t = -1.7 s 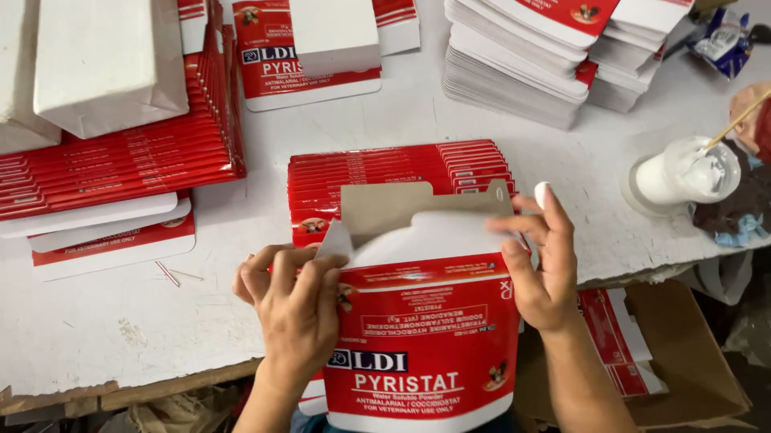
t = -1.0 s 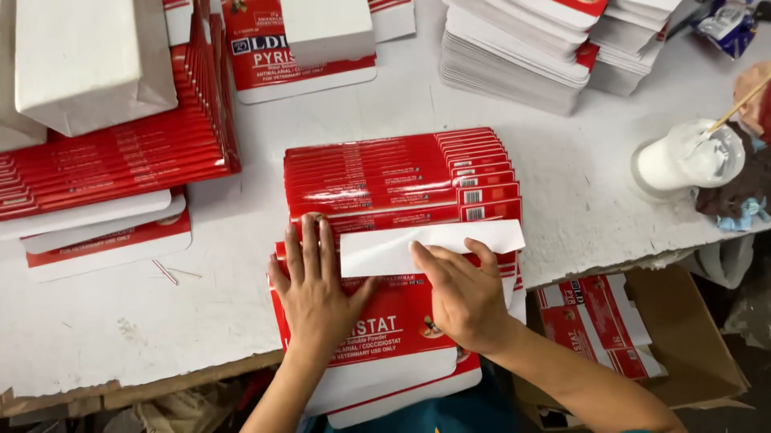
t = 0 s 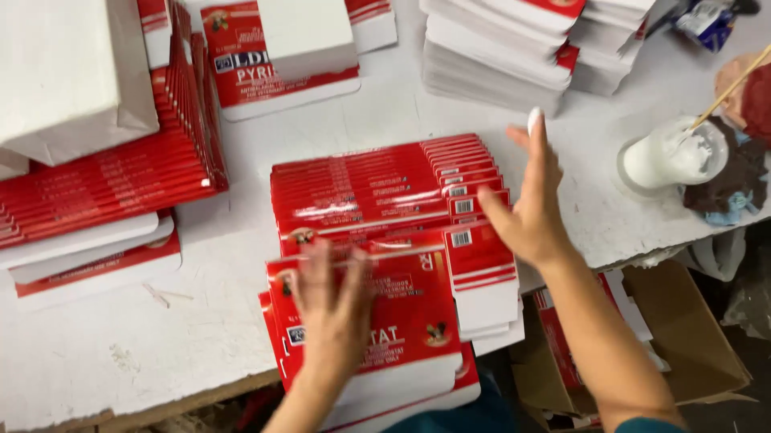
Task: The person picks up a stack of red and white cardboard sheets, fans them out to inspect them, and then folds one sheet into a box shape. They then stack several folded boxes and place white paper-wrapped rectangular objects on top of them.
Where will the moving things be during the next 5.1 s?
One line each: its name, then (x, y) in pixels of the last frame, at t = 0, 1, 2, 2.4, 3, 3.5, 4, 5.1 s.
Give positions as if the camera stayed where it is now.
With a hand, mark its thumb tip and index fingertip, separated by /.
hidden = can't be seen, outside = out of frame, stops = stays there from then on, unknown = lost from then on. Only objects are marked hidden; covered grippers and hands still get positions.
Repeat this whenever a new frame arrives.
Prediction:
red and white Pyristat carton: (557, 6) (389, 313) (404, 343) (386, 347) (392, 311) (364, 316) (340, 326) (416, 332)
left hand: (375, 292)/(359, 252) (287, 269)/(308, 247) (290, 282)/(303, 286) (282, 289)/(281, 300) (358, 308)/(296, 259) (362, 304)/(294, 261) (362, 308)/(291, 266) (340, 294)/(335, 249)
right hand: (483, 189)/(542, 115) (540, 232)/(571, 158) (548, 259)/(529, 194) (558, 250)/(499, 240) (485, 241)/(502, 197) (370, 311)/(353, 250) (396, 286)/(390, 244) (532, 246)/(626, 191)

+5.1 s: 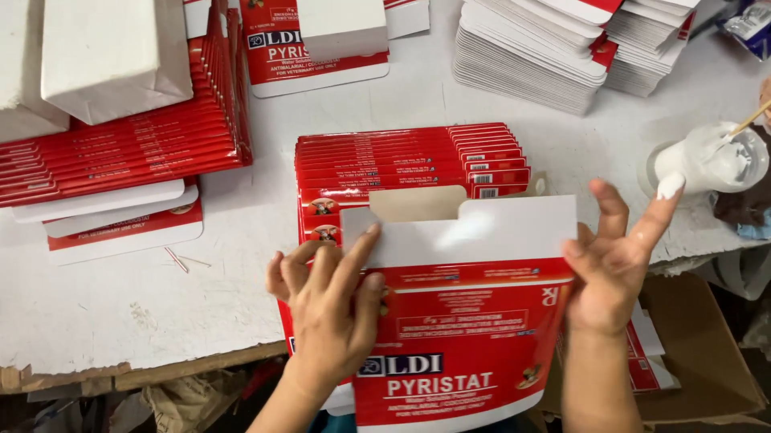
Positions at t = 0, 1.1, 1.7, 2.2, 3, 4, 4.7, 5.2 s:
red and white Pyristat carton: (455, 313) (415, 297) (429, 303) (414, 306) (412, 296) hidden hidden hidden
red and white Pyristat carton: (590, 6) (590, 6) (590, 6) outside outside (421, 324) (420, 301) (416, 291)
left hand: (372, 274)/(371, 229) (400, 278)/(340, 226) (402, 292)/(322, 234) (378, 263)/(312, 219) (412, 282)/(414, 246) (281, 262)/(298, 259) (372, 292)/(317, 247) (381, 296)/(317, 245)
right hand: (569, 242)/(674, 191) (453, 234)/(460, 208) (571, 236)/(592, 181) (520, 215)/(571, 172) (548, 49)/outside (534, 243)/(567, 177) (516, 246)/(560, 181) (526, 240)/(546, 196)

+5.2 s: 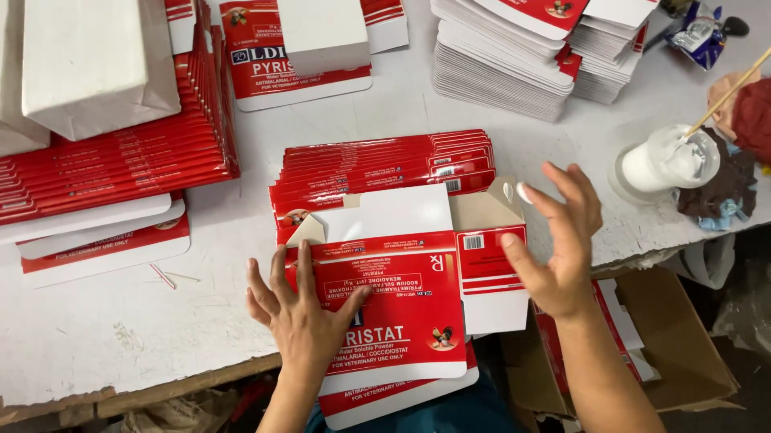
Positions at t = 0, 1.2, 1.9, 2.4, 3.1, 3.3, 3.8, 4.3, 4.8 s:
red and white Pyristat carton: (404, 289) (431, 314) (410, 281) (416, 290) (393, 295) (388, 299) (388, 305) hidden hidden
red and white Pyristat carton: (548, 10) (548, 10) (548, 10) (548, 10) (548, 10) (548, 10) (543, 1) (416, 285) (371, 319)
left hand: (368, 296)/(303, 247) (339, 280)/(337, 236) (386, 262)/(323, 216) (383, 283)/(297, 224) (378, 270)/(326, 222) (370, 285)/(389, 249) (396, 286)/(389, 246) (244, 265)/(323, 259) (241, 285)/(263, 278)
right hand: (508, 235)/(525, 193) (542, 224)/(600, 166) (429, 206)/(415, 174) (550, 206)/(575, 163) (476, 194)/(523, 125) (507, 55)/outside (526, 66)/(528, 9) (533, 240)/(528, 210) (506, 257)/(545, 174)

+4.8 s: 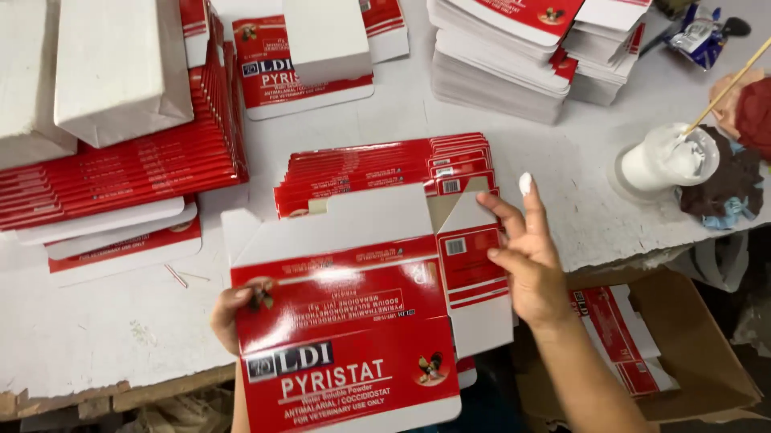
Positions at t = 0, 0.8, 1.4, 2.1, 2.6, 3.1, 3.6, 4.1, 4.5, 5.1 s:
red and white Pyristat carton: (367, 313) (361, 334) (346, 319) (341, 321) (341, 328) (352, 339) (367, 347) (375, 302) (396, 308) (399, 301)
left hand: (246, 286)/(268, 279) (254, 314)/(243, 295) (300, 317)/(302, 330) (273, 386)/(276, 388) unknown
right hand: (497, 253)/(531, 173) (508, 240)/(507, 185) (476, 242)/(510, 189) (458, 257)/(485, 205) (457, 260)/(479, 210) (482, 253)/(475, 223) (467, 240)/(485, 194) (486, 252)/(517, 181) (483, 248)/(528, 184) (481, 255)/(489, 199)

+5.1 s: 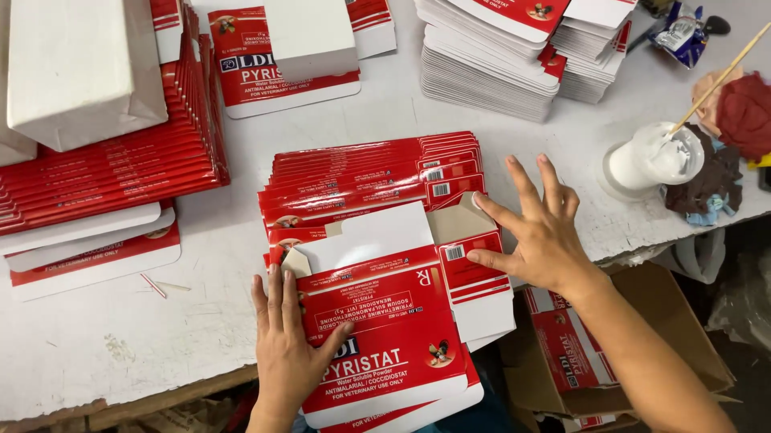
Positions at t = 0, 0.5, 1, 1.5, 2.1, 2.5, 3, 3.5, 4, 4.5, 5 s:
red and white Pyristat carton: (385, 313) (380, 311) (383, 307) (385, 312) (382, 317) (368, 319) (408, 334) (380, 321) (386, 311) (375, 313) (382, 317)
red and white Pyristat carton: (524, 12) (524, 12) (524, 12) (524, 12) (524, 12) (524, 12) (524, 12) (524, 12) (524, 12) (524, 12) outside
left hand: (350, 326)/(286, 275) (349, 329)/(280, 272) (350, 322)/(286, 268) (350, 326)/(289, 272) (355, 324)/(286, 269) (350, 328)/(283, 287) (313, 304)/(312, 266) (338, 295)/(299, 254) (368, 307)/(285, 250) (329, 270)/(295, 251) (409, 313)/(397, 268)
right hand: (470, 261)/(477, 203) (554, 230)/(630, 153) (614, 192)/(651, 165) (689, 181)/(685, 163) (337, 274)/(308, 261) (415, 265)/(399, 229) (511, 250)/(552, 187) (410, 217)/(391, 189) (506, 256)/(536, 209) (468, 229)/(486, 186) (511, 43)/outside

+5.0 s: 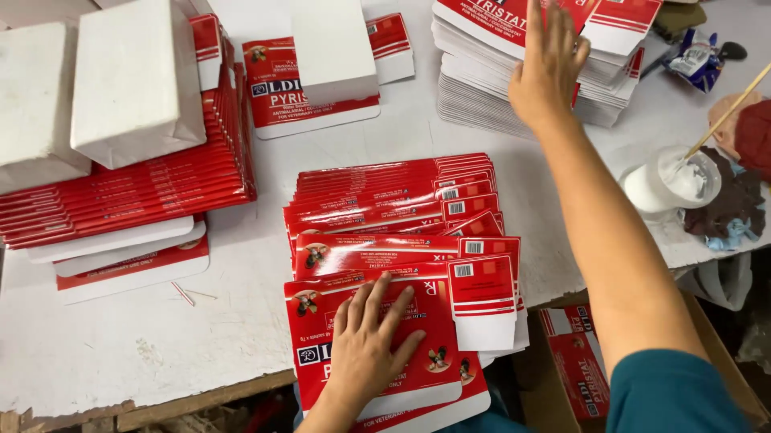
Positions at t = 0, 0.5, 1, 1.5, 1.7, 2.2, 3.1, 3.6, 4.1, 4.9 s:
red and white Pyristat carton: (542, 18) (408, 328) (372, 358) (389, 333) (396, 327) (396, 330) (388, 336) (391, 360) (396, 344) (405, 352)
left hand: (419, 334)/(407, 288) (270, 305)/(318, 291) (246, 324)/(263, 309) (302, 320)/(277, 273) (364, 328)/(304, 278) (367, 326)/(301, 281) (364, 327)/(294, 285) (291, 352)/(295, 301) (303, 310)/(307, 307) (368, 332)/(283, 283)
right hand: (522, 66)/(535, 4) (511, 337)/(507, 262) (516, 289)/(543, 212) (497, 281)/(534, 205) (491, 275)/(526, 216) (450, 290)/(459, 241) (370, 309)/(345, 264) (514, 266)/(576, 198) (435, 252)/(441, 213) (541, 265)/(581, 206)

